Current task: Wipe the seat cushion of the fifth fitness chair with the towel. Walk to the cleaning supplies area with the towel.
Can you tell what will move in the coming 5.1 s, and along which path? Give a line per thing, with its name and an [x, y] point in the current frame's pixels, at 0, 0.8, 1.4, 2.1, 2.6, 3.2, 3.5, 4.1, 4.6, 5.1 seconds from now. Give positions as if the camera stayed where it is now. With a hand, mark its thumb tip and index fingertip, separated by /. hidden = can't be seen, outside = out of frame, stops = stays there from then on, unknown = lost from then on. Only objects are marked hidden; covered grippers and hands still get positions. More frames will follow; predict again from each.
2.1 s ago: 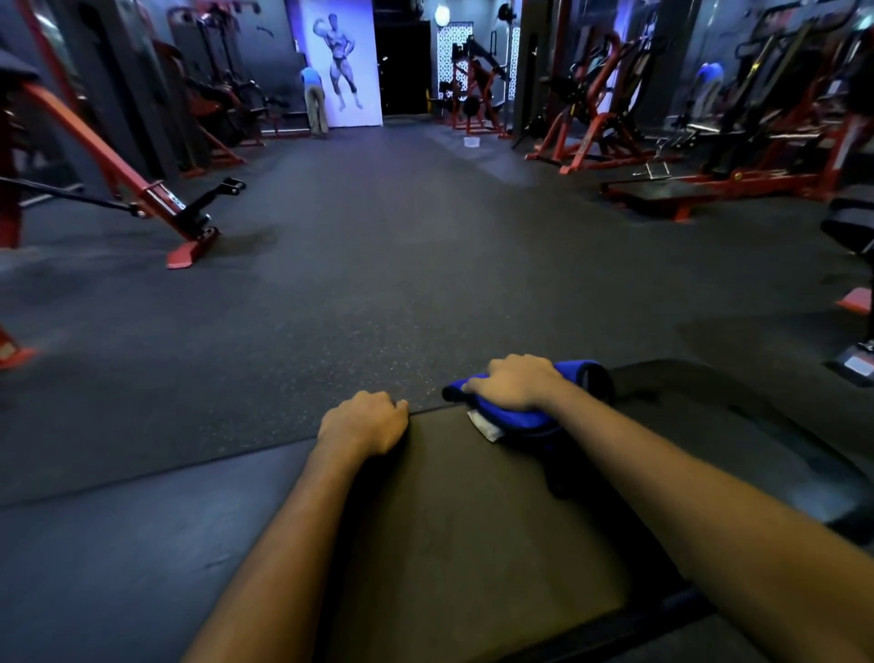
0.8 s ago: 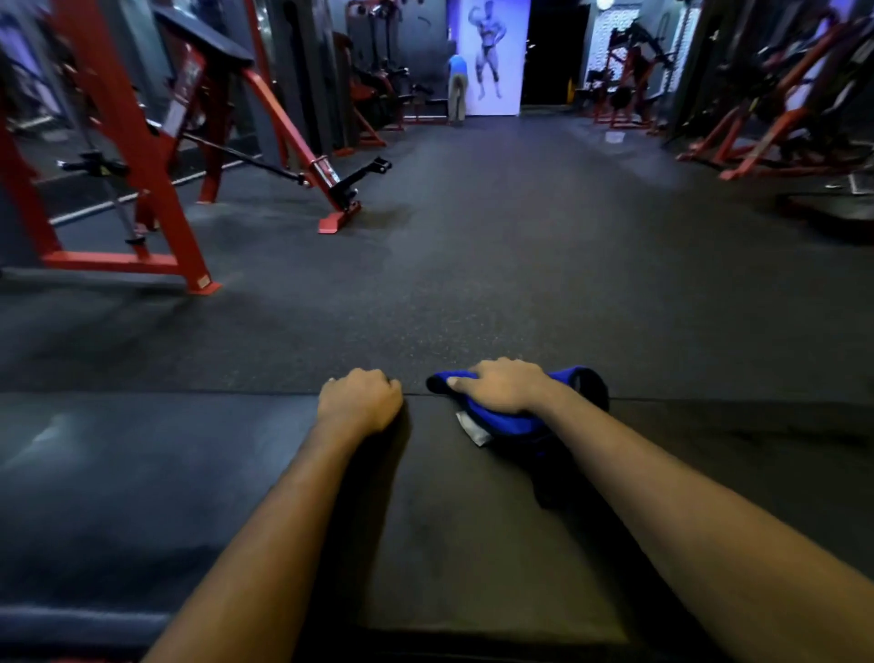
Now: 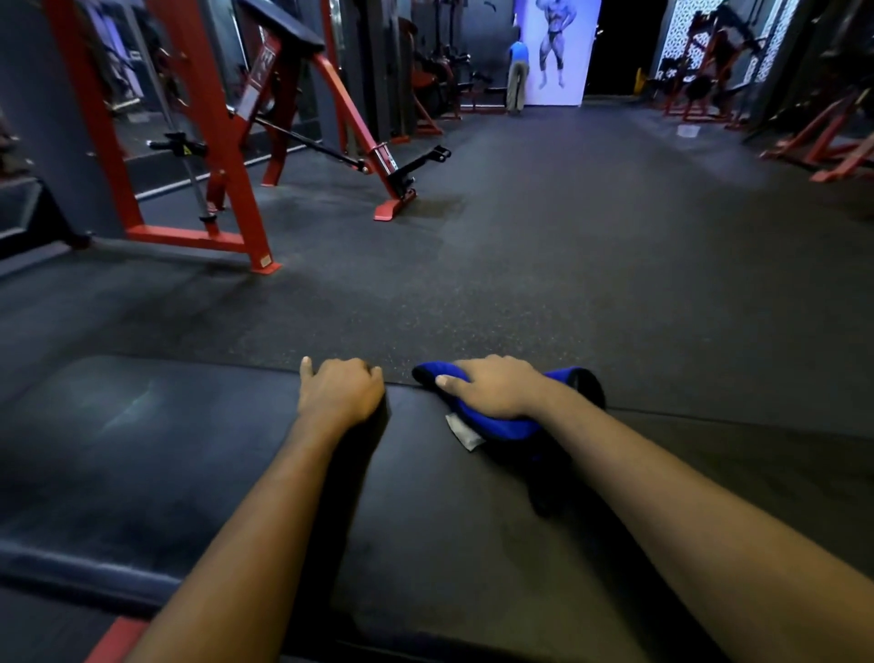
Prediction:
blue towel with black trim: [512, 407] [394, 395] [287, 372] [187, 387] [230, 542] [211, 388] [131, 434] [94, 384] [126, 502] [44, 499]
left hand: [369, 367]/[363, 385] [100, 411]/[113, 425] outside outside outside outside outside outside outside outside
right hand: [440, 379]/[452, 376] [318, 379]/[346, 372] [208, 363]/[240, 351] [109, 379]/[112, 366] [140, 616]/[106, 541] [131, 393]/[147, 363] [36, 469]/[39, 428] outside/[18, 374] [18, 538]/[16, 489] [43, 440]/[22, 446]

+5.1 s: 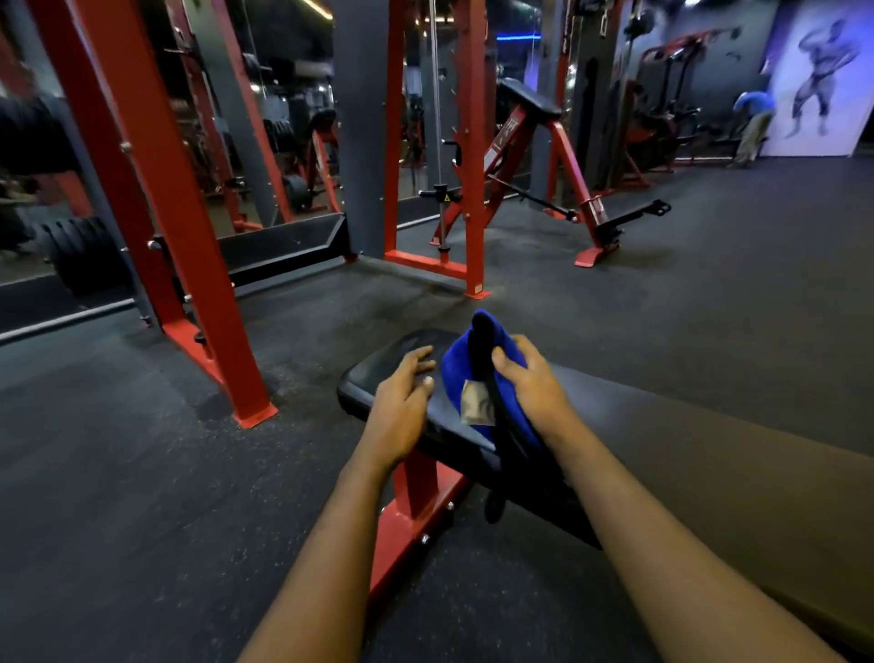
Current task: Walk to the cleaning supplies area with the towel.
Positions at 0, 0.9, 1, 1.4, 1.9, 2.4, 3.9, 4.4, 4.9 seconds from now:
blue towel with black trim: [489, 390] outside outside outside hidden hidden hidden hidden hidden
left hand: [427, 383]/[435, 352] outside outside outside unknown
right hand: [491, 358]/[489, 357] outside outside outside unknown

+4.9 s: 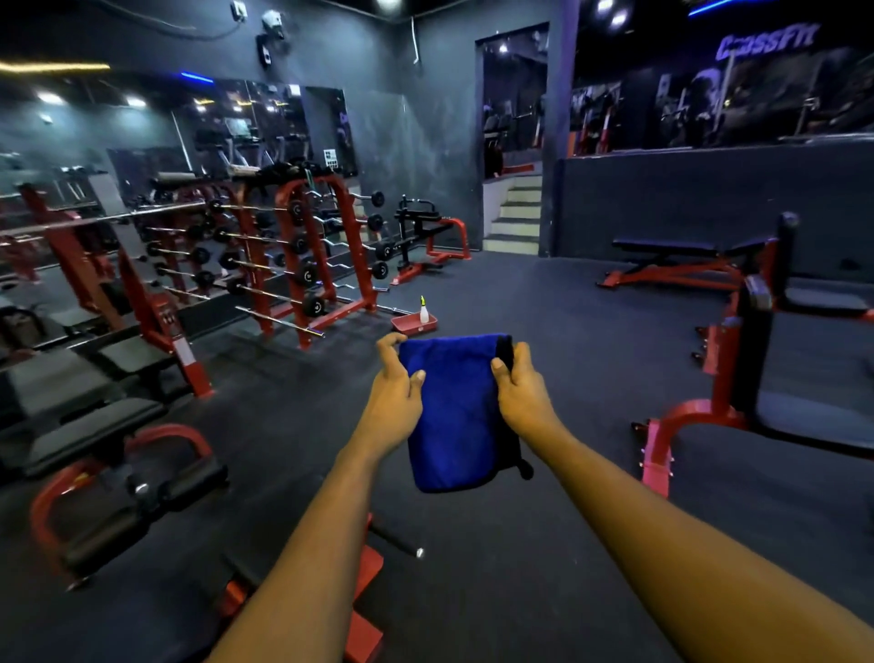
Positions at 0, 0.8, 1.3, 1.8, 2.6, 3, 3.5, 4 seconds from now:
blue towel with black trim: [459, 410] [467, 254] [441, 236] [420, 221] [391, 214] [395, 230] [399, 268] [403, 316]
left hand: [417, 370]/[409, 341] [450, 238]/[449, 223] [426, 225]/[424, 213] [408, 212]/[405, 203] [382, 207]/[380, 200] [387, 225]/[386, 221] [394, 265]/[396, 263] [400, 314]/[402, 313]
right hand: [498, 357]/[499, 365] [482, 233]/[483, 238] [449, 220]/[450, 222] [427, 208]/[426, 210] [398, 206]/[398, 208] [403, 225]/[403, 226] [407, 266]/[409, 269] [409, 314]/[413, 315]

